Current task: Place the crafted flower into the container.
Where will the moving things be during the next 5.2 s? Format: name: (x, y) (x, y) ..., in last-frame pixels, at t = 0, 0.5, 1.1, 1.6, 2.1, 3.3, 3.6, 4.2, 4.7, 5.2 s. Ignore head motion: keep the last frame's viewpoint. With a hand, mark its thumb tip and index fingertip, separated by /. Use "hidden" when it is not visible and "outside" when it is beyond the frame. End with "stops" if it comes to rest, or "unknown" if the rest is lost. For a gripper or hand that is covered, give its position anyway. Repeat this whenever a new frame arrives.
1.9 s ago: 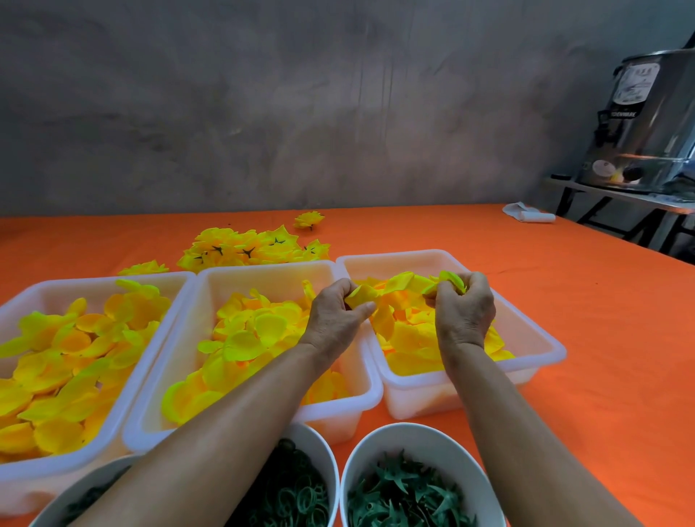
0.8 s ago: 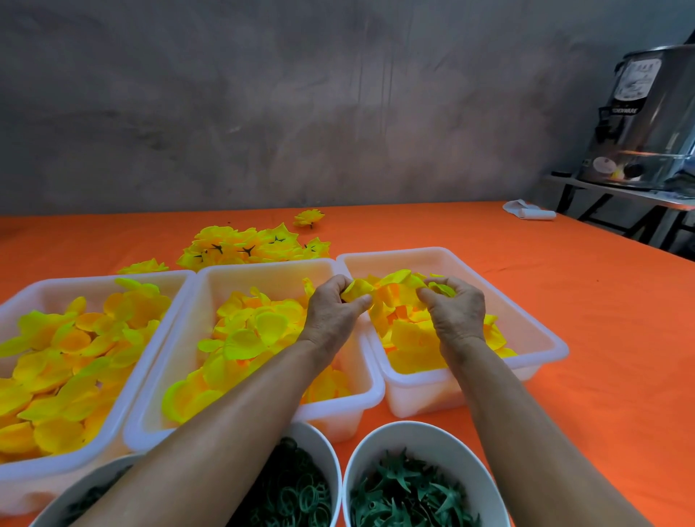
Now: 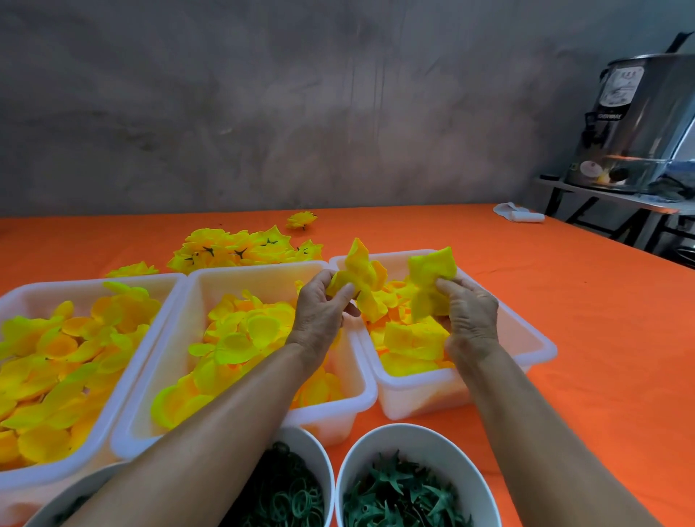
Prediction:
yellow fabric petal piece: (431, 280) (415, 299) hidden hidden hidden hidden hidden hidden hidden hidden
yellow fabric petal piece: (359, 277) (355, 276) (381, 285) (394, 296) (393, 295) (383, 300) (382, 296) (384, 303) (376, 300) (378, 305)
yellow-orange fabric petal piece: (365, 283) (360, 281) (385, 288) (398, 297) (396, 297) (401, 300) (406, 298) (408, 300) (391, 305) (398, 308)
left hand: (353, 284)/(358, 283) (344, 279)/(351, 279) (361, 280)/(369, 288) (379, 300)/(374, 291) (399, 303)/(387, 316) (381, 301)/(385, 301) (383, 302)/(370, 310) (374, 307)/(385, 313) (382, 309)/(367, 307) (387, 307)/(374, 319)
right hand: (432, 278)/(435, 277) (409, 289)/(430, 302) (408, 286)/(410, 265) (398, 299)/(412, 303) (379, 316)/(406, 314) (403, 303)/(398, 297) (406, 292)/(408, 292) (401, 296)/(407, 300) (380, 311)/(382, 308) (388, 314)/(391, 307)

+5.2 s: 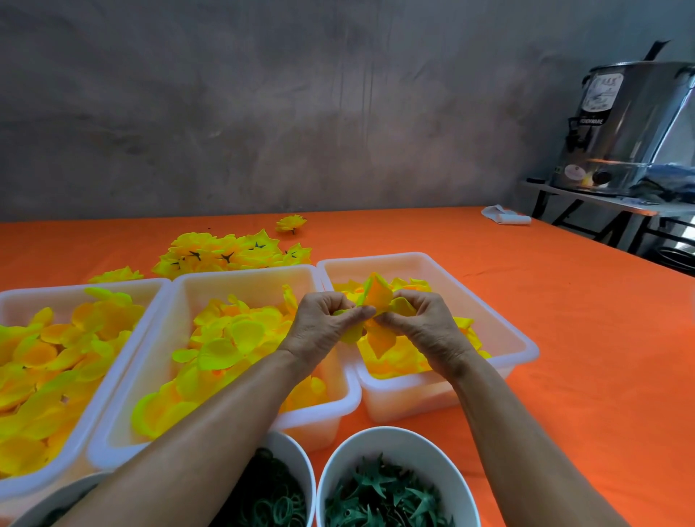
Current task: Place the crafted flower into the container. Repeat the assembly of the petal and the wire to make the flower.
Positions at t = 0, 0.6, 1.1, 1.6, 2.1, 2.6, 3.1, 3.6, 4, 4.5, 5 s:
yellow fabric petal piece: (363, 309) (363, 306) (355, 303) (367, 311) (365, 311) (381, 304) (380, 326) (390, 370) stops
yellow-orange fabric petal piece: (382, 311) (408, 306) (445, 280) (453, 297) (464, 318) stops
left hand: (372, 310)/(359, 322) (345, 311)/(352, 298) (344, 296)/(359, 290) (354, 295)/(363, 299) (350, 295)/(356, 302) (358, 313)/(357, 304) (354, 293)/(349, 293) (282, 299)/(281, 305) (174, 365)/(179, 366) outside/(96, 518) outside/(112, 519)
right hand: (373, 317)/(376, 310) (409, 303)/(408, 306) (436, 288)/(438, 280) (440, 305)/(463, 292) (409, 285)/(415, 265) (393, 299)/(395, 297) (384, 310)/(396, 313) (375, 308)/(379, 307) (270, 380)/(283, 391) (245, 415)/(262, 429) (160, 472)/(167, 491)

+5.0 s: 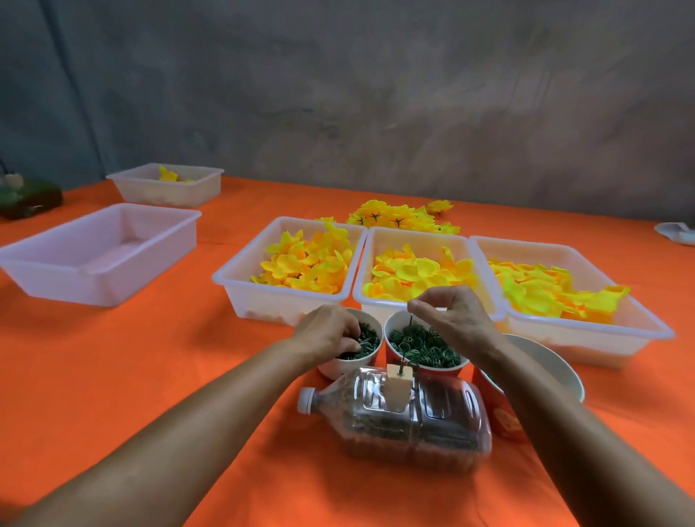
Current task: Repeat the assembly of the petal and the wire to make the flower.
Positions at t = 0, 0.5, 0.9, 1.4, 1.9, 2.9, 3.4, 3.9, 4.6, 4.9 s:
small dark green plastic tube: hidden hidden hidden (367, 308) (397, 276) (430, 280) (427, 310) (420, 312) (422, 298) (422, 300)
left hand: (356, 341)/(358, 331) (353, 335)/(353, 328) (361, 337)/(360, 334) (363, 305)/(364, 306) (393, 272)/(391, 278) (422, 303)/(415, 311) (422, 336)/(421, 329) (418, 322)/(416, 317) stops
right hand: (407, 301)/(407, 312) (414, 309)/(413, 323) (414, 316)/(412, 330) (414, 315)/(411, 326) (397, 280)/(396, 272) (429, 289)/(428, 280) (427, 318)/(427, 312) (419, 316)/(416, 312) (432, 304)/(424, 292) (428, 307)/(418, 283)

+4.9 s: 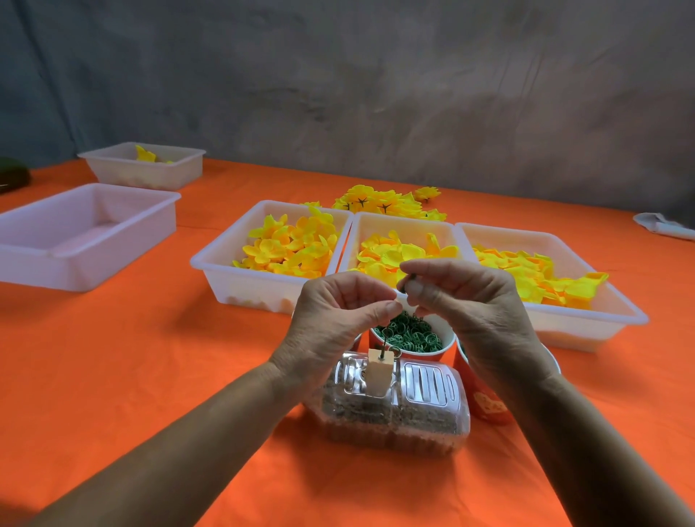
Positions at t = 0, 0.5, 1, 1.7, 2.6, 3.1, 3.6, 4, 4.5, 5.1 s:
right hand: (410, 290)/(401, 265) (397, 294)/(395, 277) (390, 293)/(390, 277) (393, 293)/(391, 276) (398, 301)/(390, 277) (404, 298)/(396, 282) (394, 297)/(387, 282) (401, 294)/(393, 279) (402, 298)/(396, 284) (396, 296)/(391, 281)

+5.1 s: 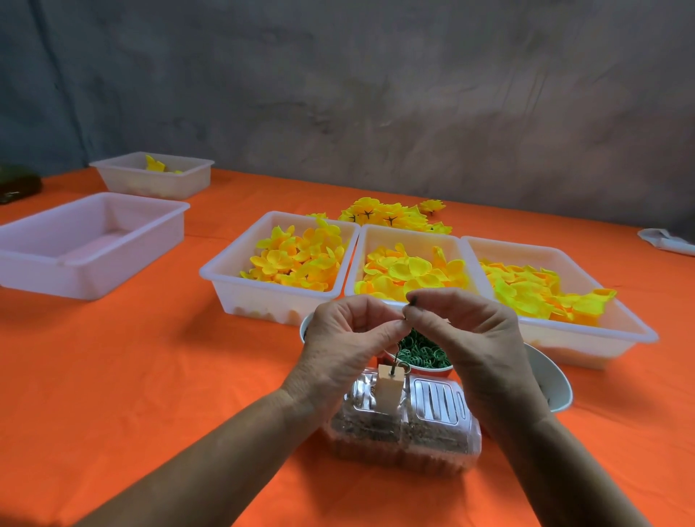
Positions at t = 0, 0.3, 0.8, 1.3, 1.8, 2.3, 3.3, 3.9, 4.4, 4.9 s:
small dark green plastic tube: (412, 302) (412, 305) (405, 318) (398, 350) (397, 350) (397, 352) (393, 367) stops
yellow four-lobed fabric petal: hidden hidden hidden hidden hidden hidden hidden (312, 235) (363, 243) (410, 258)
left hand: (413, 324)/(407, 323) (414, 323)/(407, 323) (393, 331)/(399, 329) (405, 352)/(401, 347) (403, 348)/(400, 351) (402, 347)/(402, 349) (311, 260)/(307, 259) (311, 245)/(315, 244) (361, 238)/(359, 217) (408, 250)/(400, 217)
right hand: (410, 313)/(405, 298) (403, 315)/(402, 306) (395, 325)/(398, 318) (388, 355)/(392, 355) (389, 355)/(392, 356) (388, 362)/(390, 359) (396, 368)/(397, 363) (418, 341)/(415, 340) (412, 287)/(410, 275) (413, 261)/(408, 257)

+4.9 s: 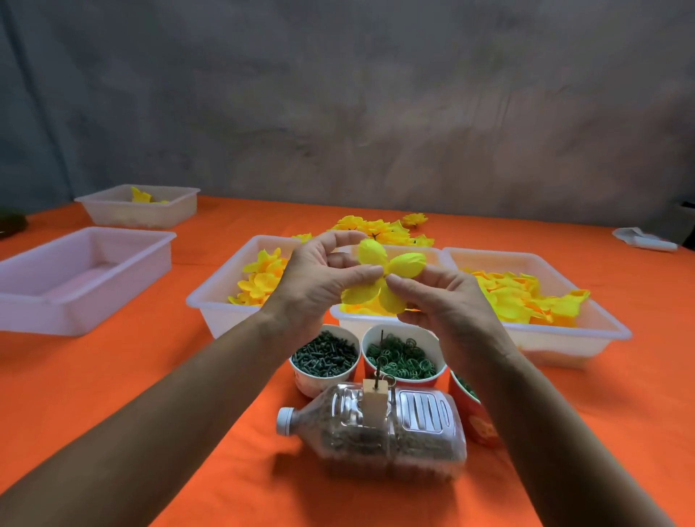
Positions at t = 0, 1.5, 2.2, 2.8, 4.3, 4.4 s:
yellow four-lobed fabric petal: (383, 276) (382, 333) (385, 339) (384, 339) (379, 366) (379, 366)
left hand: (380, 269)/(372, 238) (380, 329)/(378, 310) (384, 334)/(382, 317) (380, 334)/(385, 320) (375, 366)/(375, 346) (375, 367)/(374, 345)
right hand: (386, 280)/(381, 275) (380, 331)/(379, 329) (380, 333)/(373, 333) (380, 332)/(375, 335) (377, 365)/(377, 364) (377, 366)/(377, 366)

